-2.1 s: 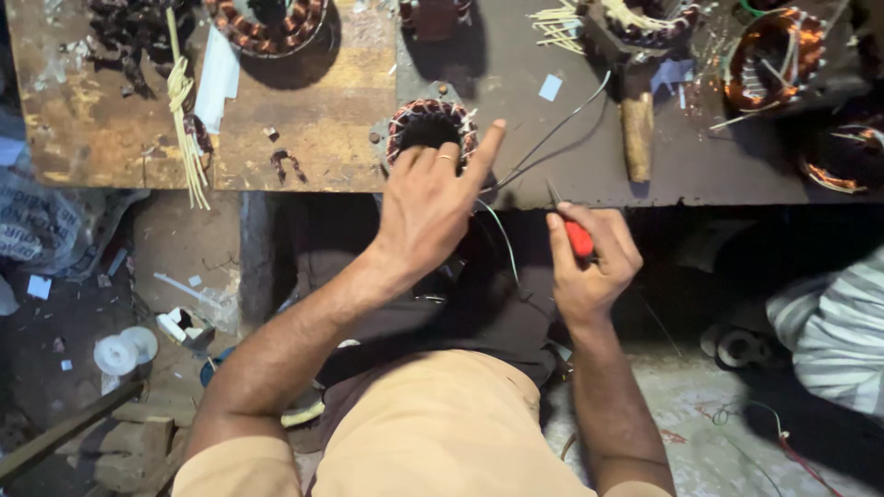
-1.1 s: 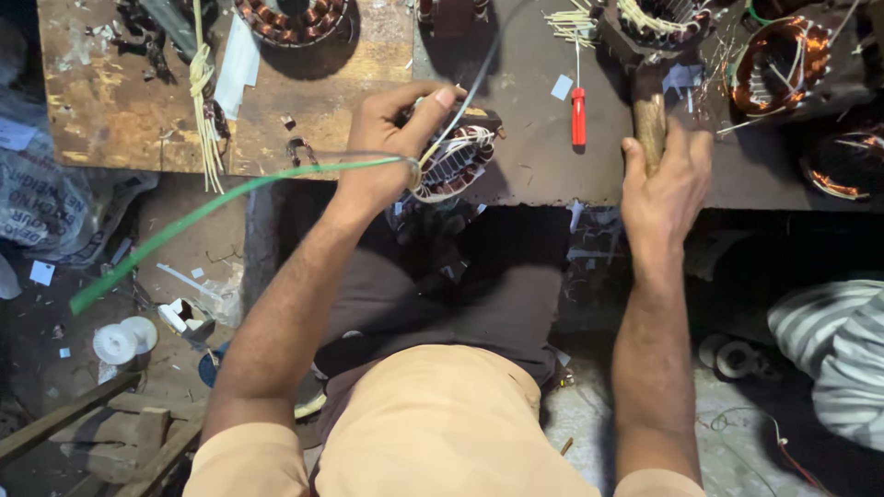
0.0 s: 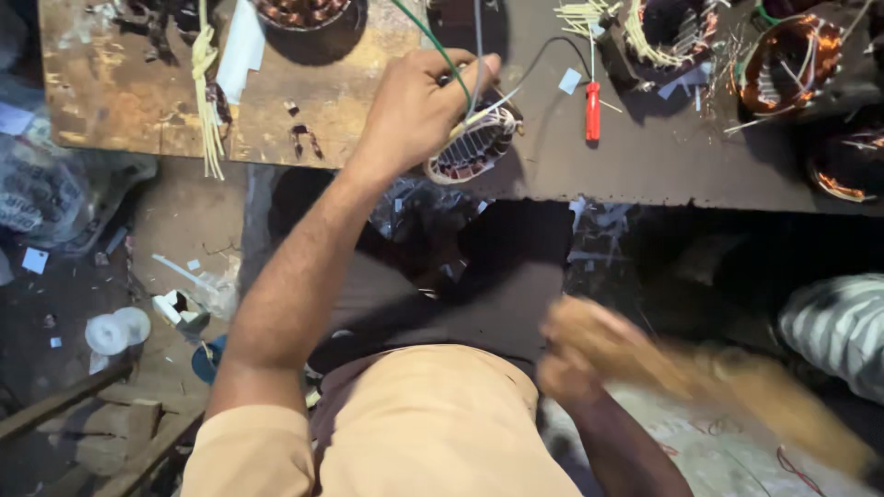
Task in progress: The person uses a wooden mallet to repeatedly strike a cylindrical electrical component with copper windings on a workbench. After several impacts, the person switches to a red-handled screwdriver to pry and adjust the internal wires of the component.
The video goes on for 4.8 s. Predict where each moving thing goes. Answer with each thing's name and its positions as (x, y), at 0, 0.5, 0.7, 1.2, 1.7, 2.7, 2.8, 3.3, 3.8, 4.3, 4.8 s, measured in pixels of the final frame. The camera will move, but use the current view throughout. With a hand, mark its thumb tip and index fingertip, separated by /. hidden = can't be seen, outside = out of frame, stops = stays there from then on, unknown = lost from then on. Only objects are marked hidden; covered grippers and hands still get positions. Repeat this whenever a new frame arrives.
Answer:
wooden mallet stick: (704, 380) (550, 231) (605, 236) (663, 410) (529, 236) (686, 210) (675, 222) (590, 221) (751, 408) (554, 225) (601, 206)
grey stator with copper windings and lead wires: (470, 138) (486, 136) (460, 131) (468, 133) (471, 138) (461, 135) (457, 137) (488, 129) (494, 125) (502, 120) (483, 125)
left hand: (493, 63)/(485, 76) (515, 94)/(506, 85) (409, 75)/(451, 64) (514, 31)/(489, 54) (523, 33)/(490, 54) (485, 63)/(479, 57) (499, 50)/(517, 43) (533, 96)/(509, 49) (528, 39)/(509, 45) (563, 81)/(535, 28) (534, 36)/(498, 43)
right hand: (535, 311)/(550, 276) (551, 283)/(569, 258) (567, 303)/(577, 275) (556, 343)/(568, 302) (523, 303)/(527, 287) (637, 285)/(626, 256) (621, 295)/(611, 259) (561, 294)/(567, 268) (545, 300)/(559, 284) (551, 282)/(570, 257) (576, 279)/(575, 256)

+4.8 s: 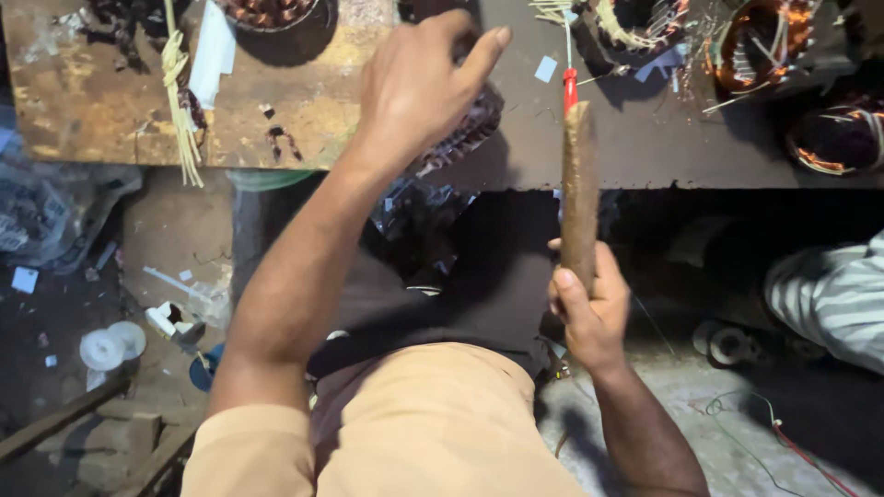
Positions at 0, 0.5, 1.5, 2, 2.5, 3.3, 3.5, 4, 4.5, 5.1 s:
wooden mallet stick: (579, 197) (730, 324) (766, 422) (506, 225) (649, 259) (505, 232) (581, 247) (593, 220) (602, 109) (676, 207)
grey stator with copper windings and lead wires: (460, 124) (463, 122) (491, 132) (501, 130) (511, 129) (488, 138) (484, 141) (495, 108) outside outside
left hand: (501, 35)/(469, 43) (490, 15)/(472, 31) (541, 63)/(503, 70) (542, 33)/(529, 37) (536, 133)/(541, 47) (520, 60)/(504, 58) (520, 61)/(503, 58) (492, 68)/(499, 13) outside (647, 29)/outside
right hand: (561, 271)/(559, 248) (555, 307)/(564, 282) (571, 297)/(581, 271) (516, 288)/(533, 269) (596, 296)/(602, 268) (507, 289)/(521, 287) (554, 288)/(573, 268) (545, 263)/(564, 259) (544, 156)/(562, 158) (587, 229)/(602, 222)

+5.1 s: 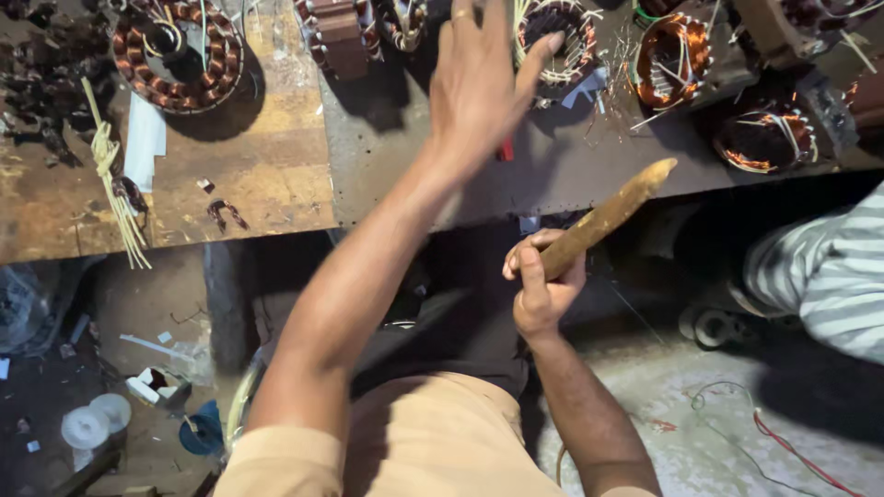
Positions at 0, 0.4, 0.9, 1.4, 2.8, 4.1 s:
wooden mallet stick: (605, 218) (592, 246) (509, 244) (610, 380) (523, 225) (528, 216)
grey stator with copper windings and lead wires: (555, 46) (574, 49) (394, 155) (381, 152) (359, 155) (360, 159)
left hand: (546, 55)/(494, 9) (552, 28)/outside (415, 186)/(405, 116) (384, 53)/(393, 84) (340, 121)/(352, 95) (361, 96)/(374, 87)
right hand: (526, 250)/(540, 241) (523, 269)/(538, 261) (484, 294)/(502, 268) (466, 279)/(487, 262) (498, 294)/(503, 271) (512, 293)/(522, 275)

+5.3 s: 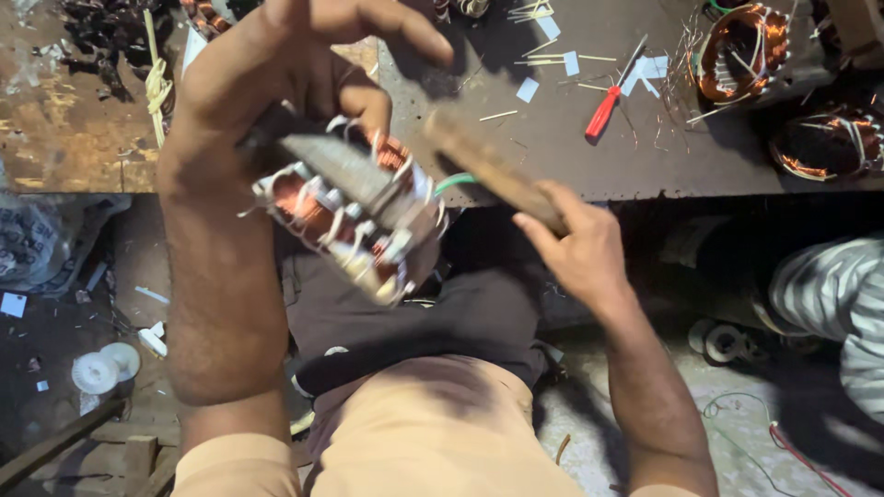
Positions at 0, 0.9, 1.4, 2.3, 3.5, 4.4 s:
wooden mallet stick: (497, 173) (753, 368) (456, 196) (703, 259) (507, 209) (617, 311)
grey stator with copper windings and lead wires: (352, 204) (430, 96) (440, 93) (464, 118) (463, 119) (469, 112)
left hand: outside/(416, 52) outside/(416, 18) outside/(428, 28) (500, 44)/(479, 63) (506, 31)/(494, 62) (483, 3)/outside
right hand: (522, 219)/(543, 183) (642, 339)/(630, 284) (472, 255)/(482, 237) (581, 306)/(584, 278) (518, 261)/(534, 247) (532, 310)/(532, 272)

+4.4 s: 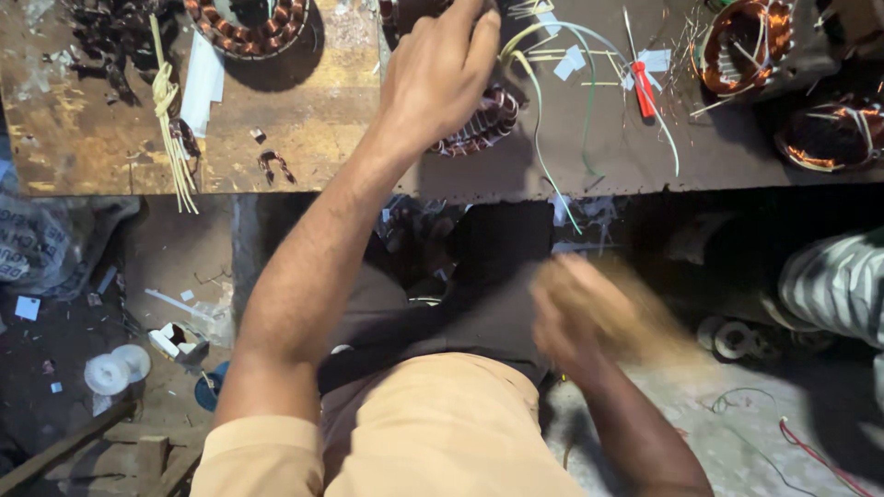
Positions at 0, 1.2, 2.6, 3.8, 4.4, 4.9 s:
wooden mallet stick: (622, 311) (562, 208) (604, 192) (605, 234) (538, 228) (753, 432)
grey stator with copper windings and lead wires: (477, 117) (460, 126) (455, 135) (458, 127) (474, 127) (480, 130)
left hand: (491, 13)/(491, 8) (473, 36)/(478, 42) (439, 82)/(461, 61) (477, 19)/(453, 64) (514, 124)/(495, 59) (505, 32)/(482, 73)
right hand: (538, 309)/(538, 273) (555, 282)/(566, 254) (574, 262)/(571, 241) (531, 303)/(542, 277) (528, 286)/(533, 268) (689, 431)/(677, 363)

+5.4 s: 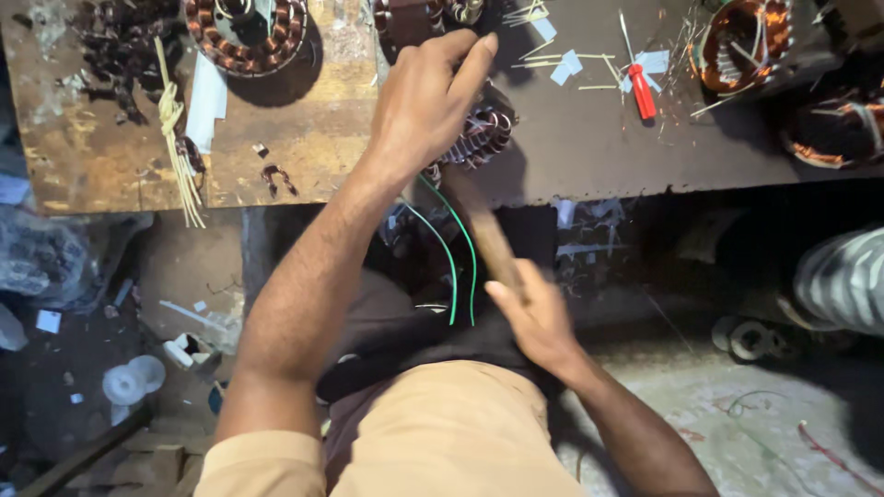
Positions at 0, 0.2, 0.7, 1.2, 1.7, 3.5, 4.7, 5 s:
wooden mallet stick: (486, 235) (671, 303) (517, 229) (613, 178) (630, 128) (682, 48) (665, 44) (724, 35)
grey stator with copper windings and lead wires: (477, 131) (475, 136) (470, 136) (455, 131) (497, 85) outside stops
red stator with copper windings: hidden hidden hidden hidden hidden hidden outside (448, 128)
left hand: (490, 32)/(468, 76) (492, 37)/(471, 77) (491, 31)/(472, 70) (459, 51)/(467, 65) (501, 87)/(490, 19) outside outside (450, 94)/(465, 51)
right hand: (506, 285)/(515, 273) (557, 290)/(574, 262) (519, 279)/(534, 264) (580, 247)/(585, 230) (605, 194)/(628, 177) (652, 95)/(689, 63) (652, 72)/(686, 51) (701, 105)/(747, 81)

